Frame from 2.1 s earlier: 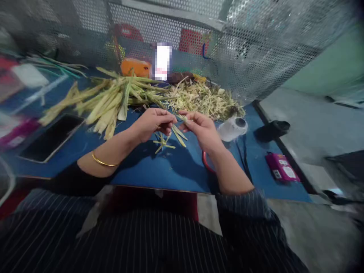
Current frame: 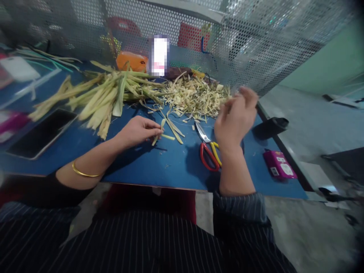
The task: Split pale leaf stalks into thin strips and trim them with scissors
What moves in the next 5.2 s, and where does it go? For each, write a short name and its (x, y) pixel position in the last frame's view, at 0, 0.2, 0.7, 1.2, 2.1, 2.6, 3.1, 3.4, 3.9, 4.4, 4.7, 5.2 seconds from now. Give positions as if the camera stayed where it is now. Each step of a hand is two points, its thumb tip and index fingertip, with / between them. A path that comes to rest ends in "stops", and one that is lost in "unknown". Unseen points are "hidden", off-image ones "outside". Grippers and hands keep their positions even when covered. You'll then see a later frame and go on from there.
woven pale leaf-strip piece: (161, 133) (163, 126) (169, 127) (167, 127) (165, 125) (170, 130) (169, 133) (168, 132) (168, 131) (168, 127) (169, 133) (170, 138)
left hand: (164, 132)/(164, 135) (163, 124)/(167, 124) (163, 119)/(170, 124) (169, 127)/(167, 124) (166, 122)/(165, 121) (170, 128)/(172, 127) (172, 133)/(173, 132) (172, 131)/(172, 132) (172, 132)/(171, 129) (170, 129)/(169, 129) (172, 136)/(172, 138) (172, 140)/(172, 141)
right hand: (222, 109)/(218, 105) (222, 106)/(219, 105) (174, 127)/(177, 128) (169, 130)/(172, 131) (170, 130)/(169, 133) (176, 130)/(175, 132) (172, 135)/(173, 137) (173, 134)/(172, 135) (173, 131)/(169, 134) (172, 134)/(166, 135) (173, 132)/(171, 125) (170, 137)/(172, 137)

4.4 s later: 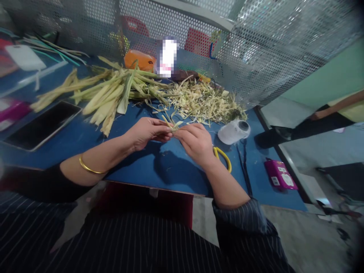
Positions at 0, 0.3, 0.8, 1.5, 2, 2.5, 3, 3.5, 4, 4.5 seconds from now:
woven pale leaf-strip piece: (173, 128) (174, 135) (175, 140) (178, 132) (176, 136) (176, 136) (174, 136) stops
left hand: (176, 130)/(174, 130) (177, 137)/(177, 139) (177, 142)/(177, 143) (181, 135)/(177, 133) (179, 136)/(176, 136) (179, 136)/(177, 134) (176, 139)/(174, 134) (178, 137)/(177, 137) stops
right hand: (178, 136)/(171, 136) (178, 134)/(177, 126) (175, 138)/(177, 138) (182, 130)/(181, 132) (177, 135)/(177, 135) (180, 133)/(179, 136) stops

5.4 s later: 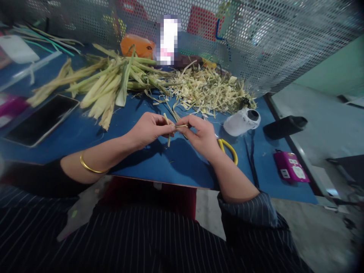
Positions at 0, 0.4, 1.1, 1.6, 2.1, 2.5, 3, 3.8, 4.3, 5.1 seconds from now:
woven pale leaf-strip piece: (172, 127) (169, 133) (168, 131) (159, 109) (163, 109) (175, 109) (174, 112) (183, 129) (176, 113) (175, 113)
thin white thread: hidden hidden hidden hidden (190, 116) (188, 113) (186, 116) (184, 119) (178, 119) (177, 121)
left hand: (178, 129)/(177, 130) (177, 130)/(174, 133) (176, 128)/(172, 132) (165, 108)/(163, 114) (167, 107)/(165, 114) (183, 108)/(180, 112) (179, 110)/(176, 115) (187, 129)/(184, 134) (177, 116)/(177, 117) (178, 115)/(175, 116)
right hand: (179, 127)/(177, 128) (185, 129)/(177, 131) (180, 127)/(176, 129) (201, 118)/(199, 117) (197, 113)/(196, 114) (191, 114)/(191, 115) (191, 116)/(189, 118) (188, 116)/(189, 122) (182, 124)/(180, 128) (180, 125)/(178, 130)

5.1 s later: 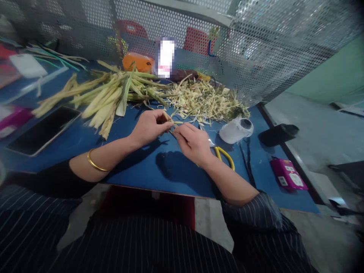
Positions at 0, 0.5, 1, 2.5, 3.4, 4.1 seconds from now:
woven pale leaf-strip piece: (172, 122) (178, 137) (170, 120) (170, 120) (175, 123) (172, 120)
left hand: (174, 125)/(172, 125) (180, 142)/(179, 137) (176, 123)/(170, 120) (174, 123)/(170, 121) (177, 126)/(173, 123) (175, 123)/(171, 121)
right hand: (176, 133)/(174, 138) (180, 126)/(183, 132) (177, 133)/(175, 138) (181, 127)/(180, 133) (185, 124)/(184, 129) (175, 132)/(178, 139)

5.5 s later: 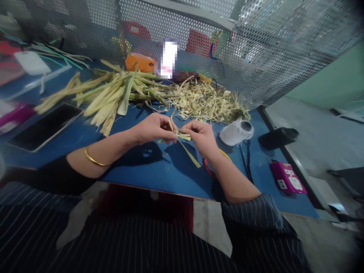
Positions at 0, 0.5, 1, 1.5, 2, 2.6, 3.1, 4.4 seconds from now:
woven pale leaf-strip piece: (177, 134) (173, 135) (178, 131) (174, 135) (176, 126) (177, 134) (174, 127) (175, 133)
left hand: (178, 139)/(177, 135) (173, 137)/(173, 134) (179, 133)/(177, 131) (175, 140)/(174, 140) (179, 129)/(176, 127) (178, 138)/(177, 137) (175, 131)/(174, 131) (177, 138)/(177, 138)
right hand: (180, 130)/(182, 133) (178, 135)/(175, 138) (178, 132)/(181, 136) (179, 133)/(176, 138) (178, 131)/(178, 133) (179, 131)/(182, 134) stops

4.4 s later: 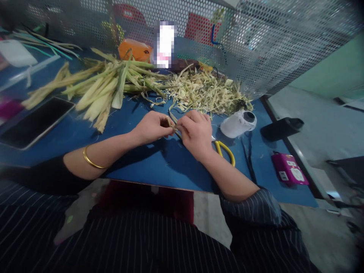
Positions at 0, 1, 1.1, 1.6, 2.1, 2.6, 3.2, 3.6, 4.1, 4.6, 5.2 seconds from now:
left hand: (175, 131)/(175, 131) (179, 125)/(175, 129) (180, 127)/(176, 131) (173, 116)/(178, 117) (175, 118)/(179, 118) (181, 132)/(178, 133) (179, 120)/(176, 121) (177, 131)/(176, 133) (181, 129)/(179, 129) (175, 126)/(173, 129) (177, 125)/(173, 127)
right hand: (181, 125)/(178, 129) (179, 125)/(178, 130) (179, 125)/(179, 131) (182, 122)/(179, 119) (179, 125)/(182, 131) (183, 120)/(185, 128) (176, 127)/(179, 132) (180, 126)/(179, 131) (176, 128)/(180, 133) (177, 130)/(171, 117) (186, 127)/(187, 122)

